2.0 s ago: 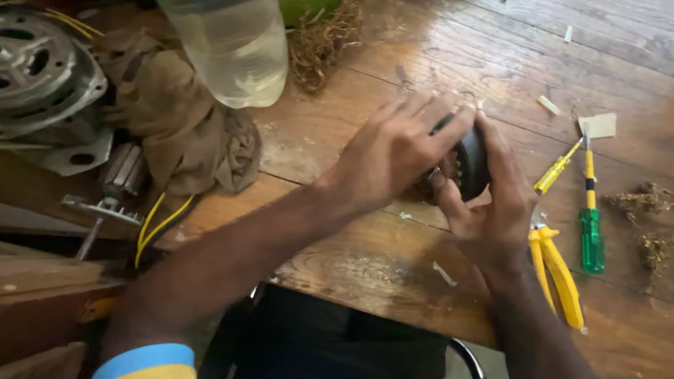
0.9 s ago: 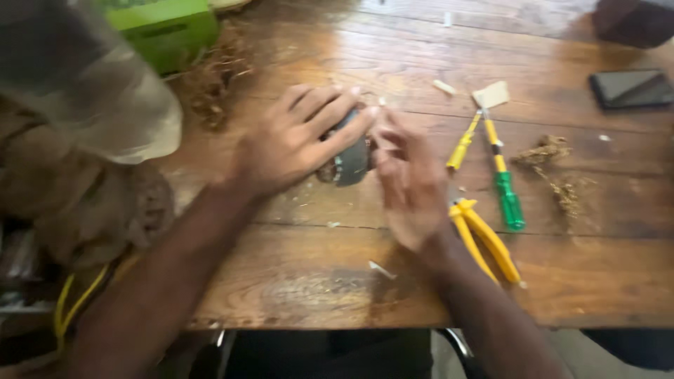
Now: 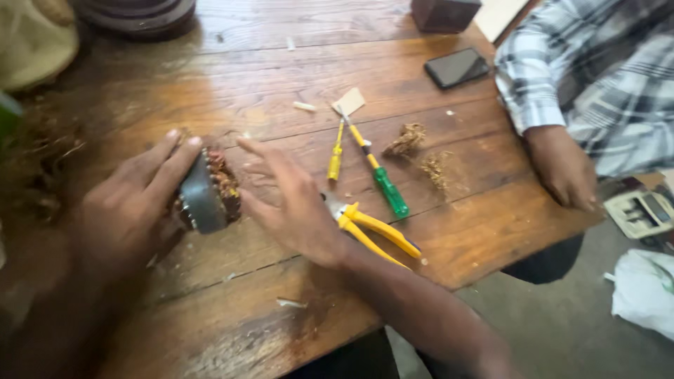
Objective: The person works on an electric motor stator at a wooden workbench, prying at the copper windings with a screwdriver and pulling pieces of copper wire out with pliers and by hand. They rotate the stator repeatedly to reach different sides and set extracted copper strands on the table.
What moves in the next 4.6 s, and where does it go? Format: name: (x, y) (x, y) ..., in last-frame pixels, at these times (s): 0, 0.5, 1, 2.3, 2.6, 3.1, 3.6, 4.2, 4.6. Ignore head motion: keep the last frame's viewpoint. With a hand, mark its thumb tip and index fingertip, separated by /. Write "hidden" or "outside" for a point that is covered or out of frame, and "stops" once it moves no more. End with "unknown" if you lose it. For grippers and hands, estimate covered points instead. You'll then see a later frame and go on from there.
grey motor stator with copper windings: (207, 191) (206, 192) (204, 202) (221, 176) (208, 174) (199, 173) (204, 176) (205, 181) (199, 186)
left hand: (187, 208)/(197, 139) (181, 229)/(199, 146) (174, 209)/(198, 148) (177, 170)/(163, 185) (192, 186)/(173, 151) (199, 223)/(180, 140) (207, 226)/(181, 149) (208, 220)/(185, 155) (204, 229)/(180, 144)
right hand: (241, 193)/(242, 137) (238, 199)/(216, 131) (226, 183)/(217, 145) (244, 176)/(248, 185) (238, 177)/(244, 189) (229, 206)/(220, 188) (228, 209)/(226, 184) (234, 215)/(211, 197) (311, 142)/(316, 140)

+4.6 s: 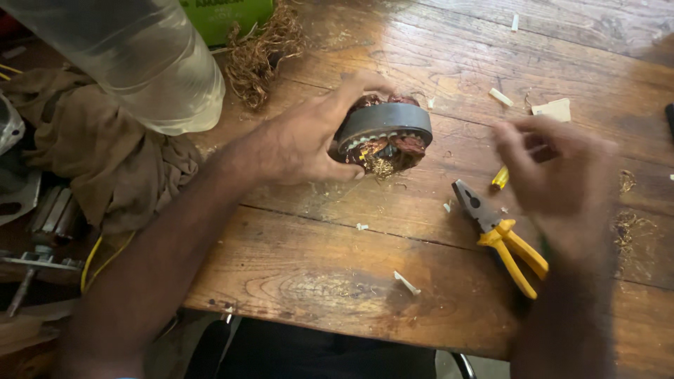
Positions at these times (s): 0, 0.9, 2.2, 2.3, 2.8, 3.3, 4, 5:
grey motor stator with copper windings: (384, 134) (390, 137) (401, 135) (400, 135) (400, 135) (400, 132) (391, 123) (389, 126)
small yellow tester screwdriver: (501, 177) (501, 138) (428, 196) (429, 196) (431, 198) (421, 191) (428, 183) (416, 179)
left hand: (365, 174)/(392, 87) (373, 187)/(406, 85) (396, 186)/(404, 84) (394, 187)/(404, 83) (395, 187)/(403, 83) (397, 187)/(401, 84) (394, 169)/(387, 70) (380, 170)/(394, 69)
right hand: (502, 139)/(503, 139) (518, 150)/(506, 145) (409, 203)/(404, 176) (408, 203)/(406, 175) (410, 205)/(408, 174) (411, 203)/(407, 177) (401, 169)/(402, 157) (400, 178)/(403, 170)

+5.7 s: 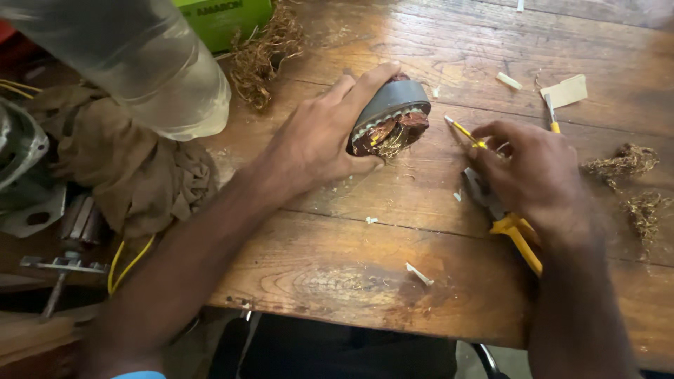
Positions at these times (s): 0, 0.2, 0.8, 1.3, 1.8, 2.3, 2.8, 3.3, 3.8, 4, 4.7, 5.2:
grey motor stator with copper windings: (390, 117) (390, 118) (396, 116) (401, 116) (402, 113) (401, 115) (401, 113) (389, 118) (384, 121) (378, 133) (373, 128) (385, 121)
small yellow tester screwdriver: (471, 137) (489, 127) (420, 181) (415, 177) (411, 173) (407, 169) (436, 158) (464, 147) (480, 139) (480, 137) stops
left hand: (382, 164)/(393, 63) (383, 165)/(395, 64) (394, 167)/(394, 62) (404, 165)/(389, 61) (409, 163)/(381, 59) (413, 170)/(383, 62) (406, 161)/(373, 61) (379, 163)/(372, 89) (361, 148)/(359, 105) (355, 109)/(330, 99) (386, 144)/(388, 85) (399, 142)/(391, 84)
right hand: (475, 154)/(475, 141) (493, 137)/(488, 131) (399, 178)/(393, 157) (397, 179)/(396, 168) (397, 174)/(398, 154) (402, 178)/(398, 157) (406, 162)/(408, 142) (461, 125)/(475, 137) (466, 116)/(480, 117) (428, 141)/(441, 129) (403, 166)/(419, 149) (380, 179)/(389, 156)

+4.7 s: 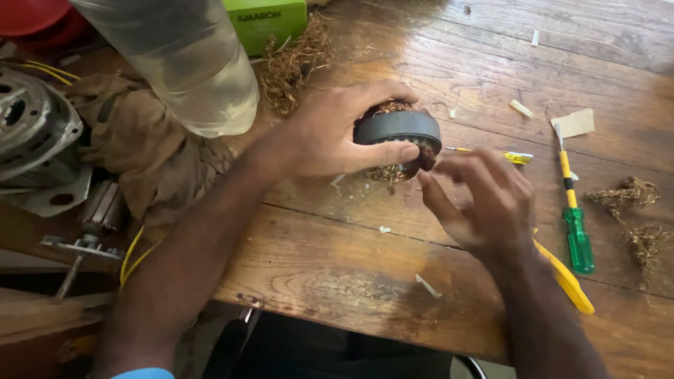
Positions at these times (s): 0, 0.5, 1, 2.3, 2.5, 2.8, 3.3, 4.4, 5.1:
grey motor stator with copper windings: (397, 140) (407, 135) (413, 136) (393, 143) (394, 142) (391, 137) (382, 122) (385, 123) (376, 110)
yellow-handled pliers: (561, 272) (561, 272) (561, 272) (530, 237) (514, 266) (413, 257) (410, 216) (411, 204) (411, 178)
left hand: (410, 157)/(413, 101) (421, 156)/(416, 101) (441, 147)/(426, 102) (403, 143)/(411, 101) (401, 144)/(410, 103) (397, 129)/(404, 94) (386, 100)/(392, 82) (387, 98)/(391, 89) (371, 73)/(369, 69)
right hand: (421, 180)/(438, 164) (397, 190)/(407, 168) (396, 192)/(400, 181) (523, 278)/(544, 270) (515, 294)/(491, 290) (430, 309)/(403, 282) (433, 281)/(414, 266) (411, 267)/(411, 262) (428, 247)/(432, 218)

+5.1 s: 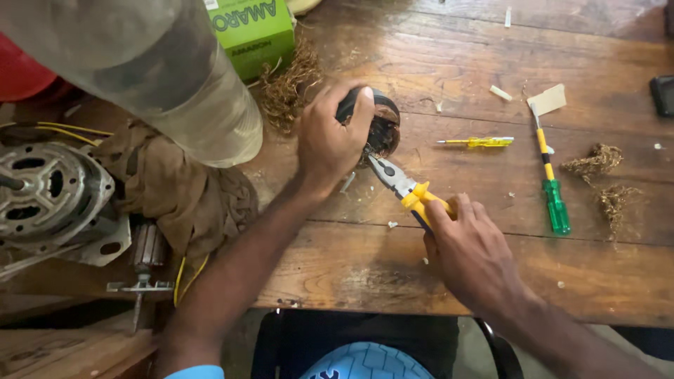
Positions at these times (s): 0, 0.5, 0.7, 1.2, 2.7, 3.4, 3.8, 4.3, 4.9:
grey motor stator with copper windings: (373, 124) (374, 125) (374, 124) (375, 124) (385, 133) (386, 145) (387, 148) (381, 148) (375, 140)
yellow-handled pliers: (417, 197) (426, 220) (422, 222) (421, 227) (413, 239) (494, 221) (492, 214) (525, 253) (525, 253)
left hand: (366, 93)/(361, 86) (372, 98)/(365, 87) (371, 99)/(364, 87) (370, 97)/(366, 86) (384, 111)/(380, 91) (386, 132)/(392, 108) (389, 145)/(398, 111) (380, 196)/(369, 180) (380, 168)/(365, 156)
right hand: (432, 234)/(432, 209) (431, 249)/(424, 238) (430, 253)/(424, 238) (443, 260)/(418, 238) (393, 283)/(406, 259) (480, 252)/(488, 228) (477, 241)/(491, 223) (450, 204)/(459, 168) (400, 172)/(409, 115)

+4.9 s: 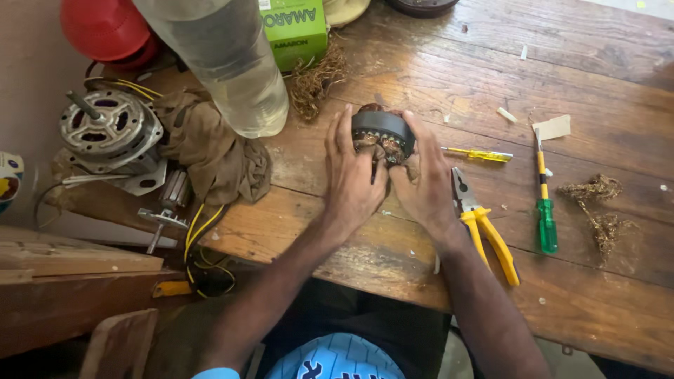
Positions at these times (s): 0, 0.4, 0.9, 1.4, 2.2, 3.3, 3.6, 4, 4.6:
grey motor stator with copper windings: (381, 135) (378, 134) (388, 135) (385, 135) (396, 134) (396, 134) (396, 136) (391, 140) (392, 140)
left hand: (383, 161)/(372, 150) (381, 155)/(374, 148) (389, 161)/(377, 145) (391, 168)/(379, 162) (401, 137)/(419, 101) (389, 140)/(416, 100) (392, 151)/(410, 122) (384, 171)/(376, 154) (383, 158)/(376, 138)
right hand: (400, 166)/(411, 113) (402, 166)/(411, 113) (395, 162)/(416, 115) (400, 160)/(414, 113) (397, 162)/(424, 123) (397, 162)/(423, 124) (395, 165)/(417, 123) stops

